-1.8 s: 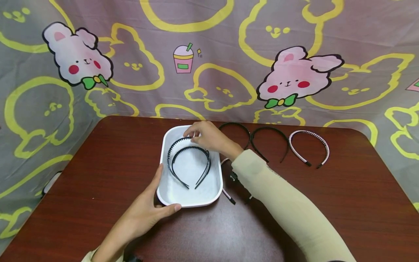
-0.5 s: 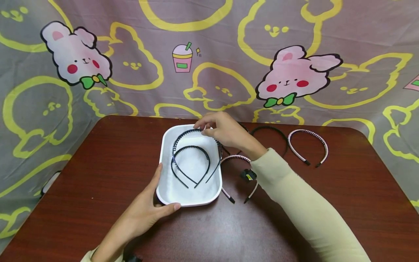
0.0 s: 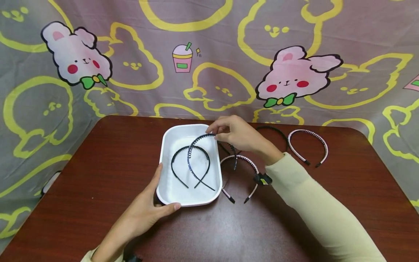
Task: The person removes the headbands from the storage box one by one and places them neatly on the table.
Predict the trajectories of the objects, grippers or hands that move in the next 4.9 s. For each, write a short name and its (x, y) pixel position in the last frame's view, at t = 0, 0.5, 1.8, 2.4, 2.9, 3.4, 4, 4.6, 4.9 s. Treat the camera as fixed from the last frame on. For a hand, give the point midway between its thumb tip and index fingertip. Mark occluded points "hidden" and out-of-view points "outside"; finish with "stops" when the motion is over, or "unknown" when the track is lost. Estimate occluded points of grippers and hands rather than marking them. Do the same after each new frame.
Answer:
black headband with blue pattern: (212, 159) (234, 163) (278, 178) (282, 183) (282, 184) stops
right hand: (210, 135) (233, 138) (275, 156) (278, 160) (278, 162) (279, 162) (279, 160) (261, 150) (247, 146)

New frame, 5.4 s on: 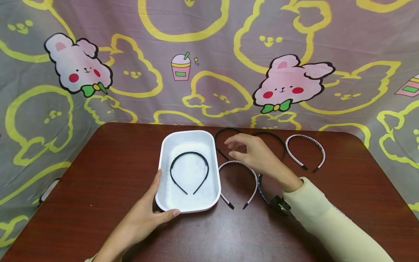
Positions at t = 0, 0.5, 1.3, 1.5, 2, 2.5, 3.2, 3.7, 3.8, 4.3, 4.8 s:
right hand: (228, 150) (211, 149) (197, 147) (194, 147) (189, 147) (186, 148) (183, 150) (182, 151) (181, 151) (184, 153) (187, 153)

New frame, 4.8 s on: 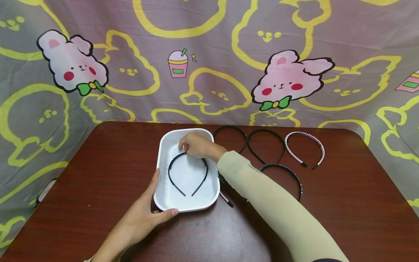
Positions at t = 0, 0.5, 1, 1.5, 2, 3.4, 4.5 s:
black toothed headband: (188, 172) (186, 173) (185, 171) (184, 169) (186, 163) (235, 160) (296, 174)
right hand: (186, 151) (186, 150) (183, 150) (182, 148) (183, 142) (229, 135) (287, 149)

